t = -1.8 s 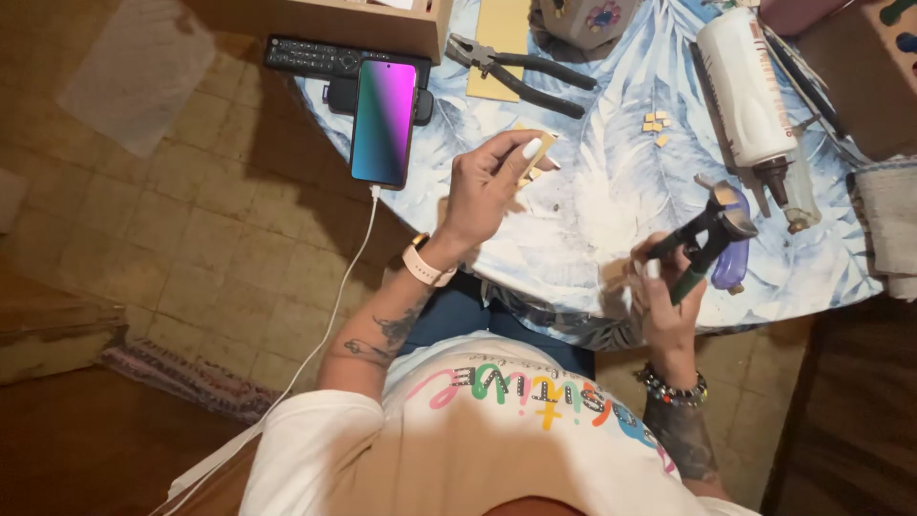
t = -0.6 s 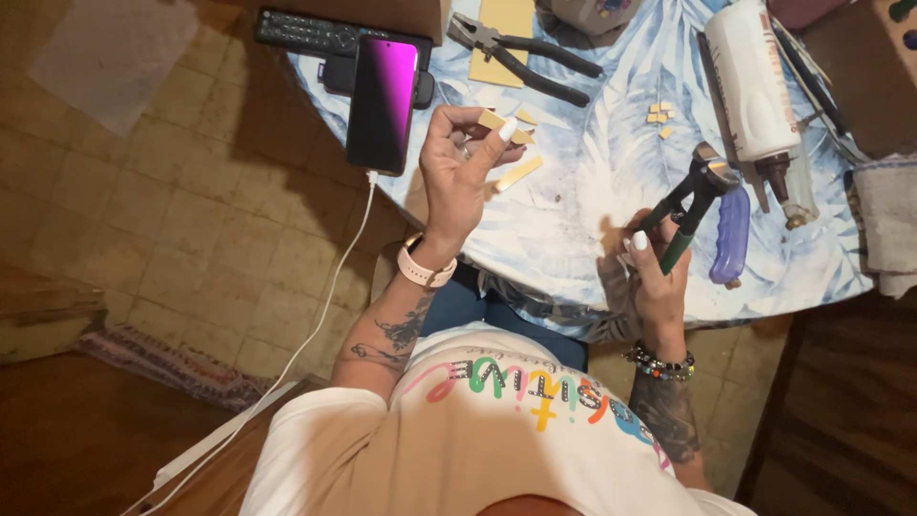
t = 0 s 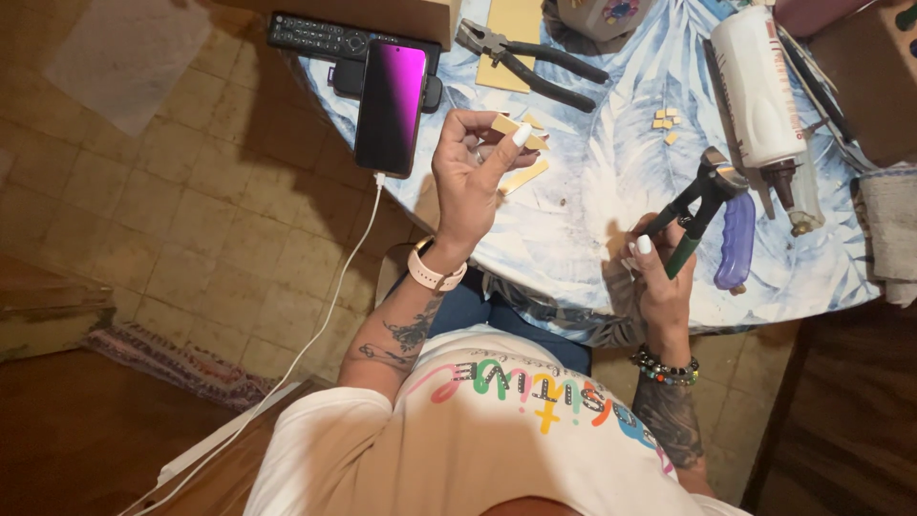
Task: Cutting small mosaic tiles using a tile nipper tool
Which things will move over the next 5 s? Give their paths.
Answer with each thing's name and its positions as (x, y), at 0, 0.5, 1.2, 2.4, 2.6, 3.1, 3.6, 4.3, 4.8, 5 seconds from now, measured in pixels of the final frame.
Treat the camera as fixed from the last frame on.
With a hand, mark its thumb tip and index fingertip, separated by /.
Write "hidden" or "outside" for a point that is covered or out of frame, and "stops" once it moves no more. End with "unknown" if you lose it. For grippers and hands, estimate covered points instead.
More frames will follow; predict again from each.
green-handled tile nipper: (701, 199) (689, 199) (612, 192) (606, 203) (606, 203) (617, 206) (658, 194) (649, 210) (685, 170) (561, 98)
yellow tile strip: (517, 133) (510, 128) (550, 164) (546, 168) (549, 168) (560, 173) (563, 174) (565, 195) (539, 196) (523, 189)
small yellow tile chip: hidden hidden hidden hidden hidden hidden (585, 196) (605, 222) (639, 185) (603, 163)
left hand: (517, 133)/(499, 121) (506, 126)/(491, 118) (541, 160)/(532, 154) (543, 166)/(535, 155) (539, 168)/(536, 150) (548, 158)/(585, 152) (540, 156)/(592, 161) (567, 193)/(597, 187) (544, 197)/(550, 186) (524, 183)/(521, 178)
right hand: (641, 236)/(634, 223) (635, 238)/(630, 226) (628, 233)/(631, 202) (623, 237)/(628, 211) (627, 238)/(631, 215) (625, 230)/(650, 238) (616, 223)/(636, 205) (614, 228)/(636, 209) (653, 187)/(668, 169) (573, 137)/(578, 104)

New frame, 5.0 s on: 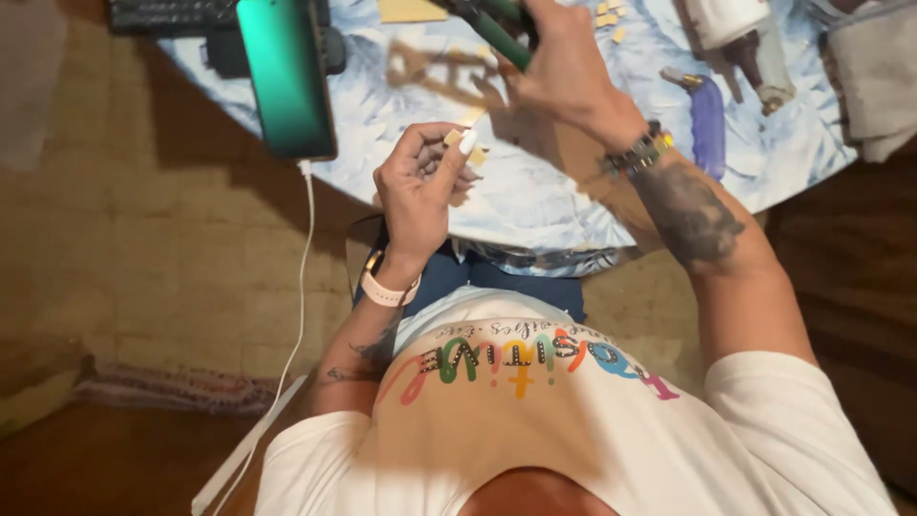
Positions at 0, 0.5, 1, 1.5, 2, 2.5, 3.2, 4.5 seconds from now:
green-handled tile nipper: (483, 20) (541, 48) (731, 82) (597, 146) (625, 128) (630, 120) (677, 101) (677, 102)
yellow tile strip: (464, 148) (466, 135) (509, 136) (519, 139) (526, 147) (513, 140) (504, 134) (503, 135)
small yellow tile chip: (548, 87) (441, 45) stops
left hand: (463, 141)/(459, 135) (449, 127)/(456, 128) (499, 139)/(498, 136) (503, 139)/(506, 137) (500, 141)/(509, 145) (490, 138)/(498, 138) (482, 132)/(494, 137) (480, 132)/(492, 137)
right hand: (508, 64)/(505, 23) (545, 94)/(551, 78) (678, 135)/(674, 134) (628, 179)/(624, 158) (595, 179)/(590, 162) (587, 174)/(581, 161) (605, 160)/(601, 143) (597, 156)/(598, 143)

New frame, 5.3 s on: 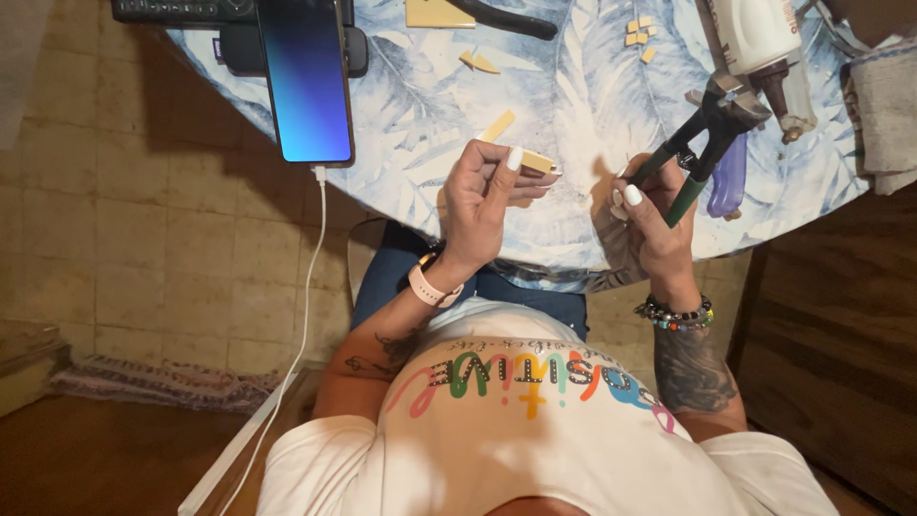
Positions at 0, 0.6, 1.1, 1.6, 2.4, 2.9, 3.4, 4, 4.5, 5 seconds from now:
green-handled tile nipper: (708, 138) (711, 136) (711, 134) (711, 134) (610, 158) (589, 165) (568, 183) stops
yellow tile strip: (533, 161) (533, 161) (530, 161) (528, 160) (532, 165) (504, 133) (536, 109) outside outside outside
left hand: (510, 157)/(519, 161) (512, 158)/(521, 162) (512, 158)/(521, 161) (505, 158)/(520, 163) (512, 164)/(524, 169) (469, 137)/(476, 134) (513, 99)/(521, 107) outside outside outside
right hand: (626, 187)/(625, 172) (627, 190)/(626, 173) (629, 190)/(628, 173) (627, 190)/(625, 171) (635, 206)/(635, 167) (599, 207)/(637, 141) (564, 232)/(602, 147) outside outside outside

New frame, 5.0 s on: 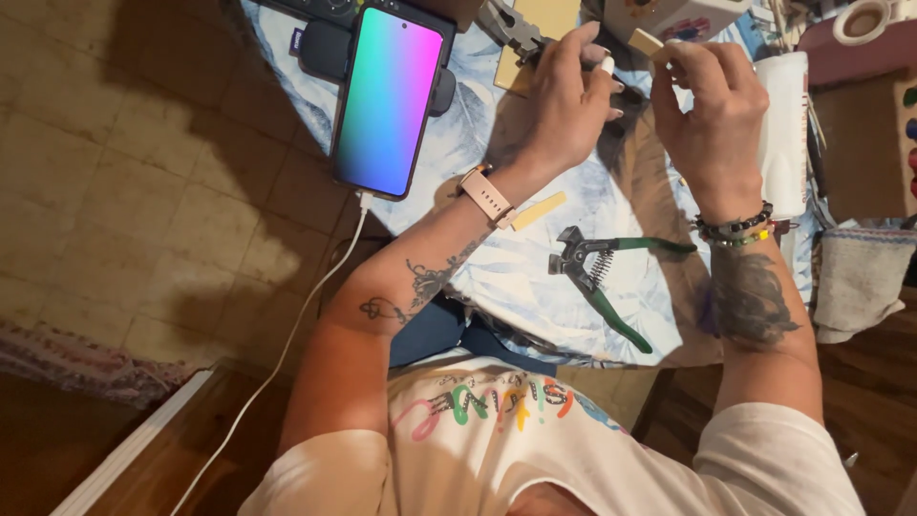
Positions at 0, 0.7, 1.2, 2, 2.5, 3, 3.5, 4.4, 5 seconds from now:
green-handled tile nipper: (600, 267) (600, 267) (600, 267) (600, 267) (600, 267) (599, 260) (693, 256) (650, 257) (623, 268)
yellow tile strip: (648, 44) (643, 38) (676, 141) (655, 294) (640, 312) (640, 303) (630, 281) (630, 275) (618, 280)
left hand: (601, 67)/(598, 28) (602, 67)/(603, 36) (609, 76)/(645, 46) (613, 303)/(626, 264) (640, 302)/(615, 316) (626, 295)/(603, 313) (609, 289)/(587, 294) (609, 271)/(599, 286) (607, 273)/(592, 288)
right hand: (669, 59)/(664, 51) (660, 46)/(664, 40) (695, 154)/(696, 150) (666, 304)/(680, 302) (650, 319)/(662, 315) (608, 321)/(643, 324) (735, 323)/(729, 344) (673, 319)/(676, 297) (645, 328)/(665, 267)

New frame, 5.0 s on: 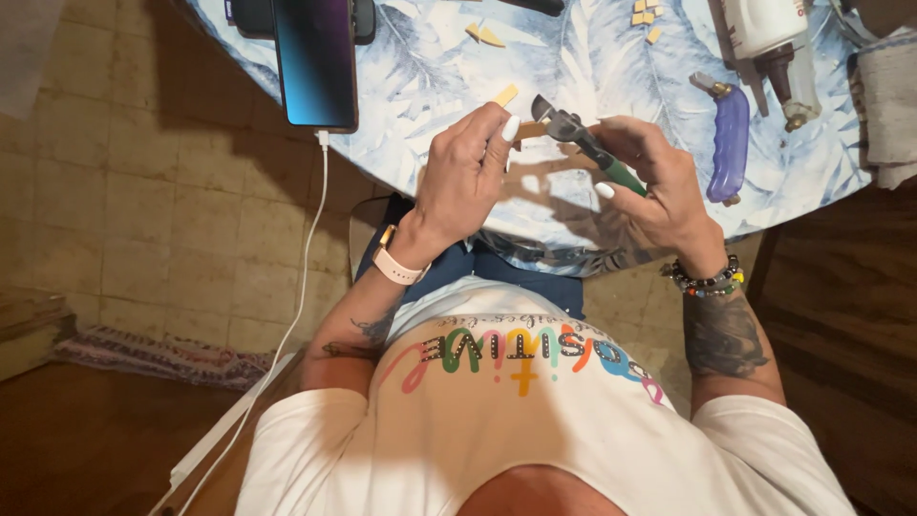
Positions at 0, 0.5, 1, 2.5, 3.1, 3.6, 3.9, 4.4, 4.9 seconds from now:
green-handled tile nipper: (589, 145) (612, 125) (595, 140) (597, 152) (594, 155) (597, 157) (597, 157) (630, 147) (611, 159)
yellow tile strip: (527, 130) (539, 131) (550, 144) (539, 151) (541, 155) (541, 155) (542, 154) (543, 135) (541, 122)
left hand: (507, 123)/(511, 149) (514, 128)/(514, 144) (525, 140)/(523, 143) (523, 149)/(521, 154) (527, 151)/(524, 159) (530, 149)/(522, 159) (530, 147)/(525, 159) (516, 131)/(507, 153) (514, 123)/(505, 142)
right hand: (596, 186)/(605, 119) (610, 173)/(613, 129) (634, 169)/(627, 129) (633, 181)/(627, 134) (632, 185)/(632, 130) (637, 187)/(633, 139) (636, 181)/(635, 144) (668, 184)/(652, 155) (593, 175)/(675, 130)

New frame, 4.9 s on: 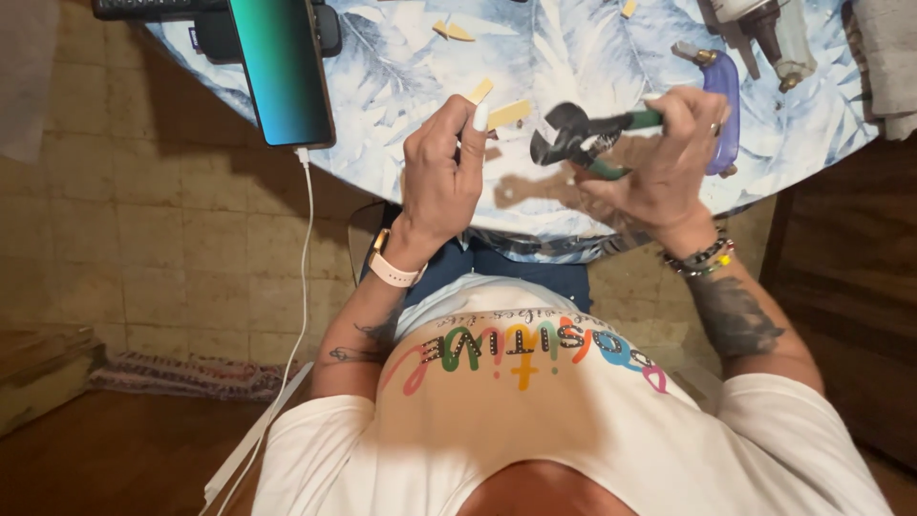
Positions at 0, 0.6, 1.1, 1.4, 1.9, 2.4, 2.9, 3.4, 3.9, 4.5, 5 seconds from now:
green-handled tile nipper: (595, 140) (597, 133) (606, 147) (595, 153) (576, 144) (579, 148) stops
yellow tile strip: (507, 115) (475, 106) (451, 110) (501, 100) (513, 114) (524, 119) (520, 121) (521, 127) (520, 130) (532, 131) (519, 126)
left hand: (478, 119)/(474, 139) (444, 110)/(441, 137) (415, 112)/(418, 139) (467, 99)/(470, 121) (481, 111)/(479, 124) (492, 117)/(489, 130) (489, 119)/(486, 133) (490, 125)/(485, 144) (488, 126)/(484, 143) (479, 118)/(481, 150) (492, 127)/(488, 144)
right hand: (573, 160)/(652, 105) (638, 164)/(647, 157) (624, 189)/(626, 153) (640, 176)/(622, 150) (630, 174)/(597, 122) (625, 183)/(598, 131) (630, 177)/(600, 152) (625, 179)/(600, 151) (630, 178)/(599, 160) (623, 177)/(597, 154) (622, 177)/(596, 147)

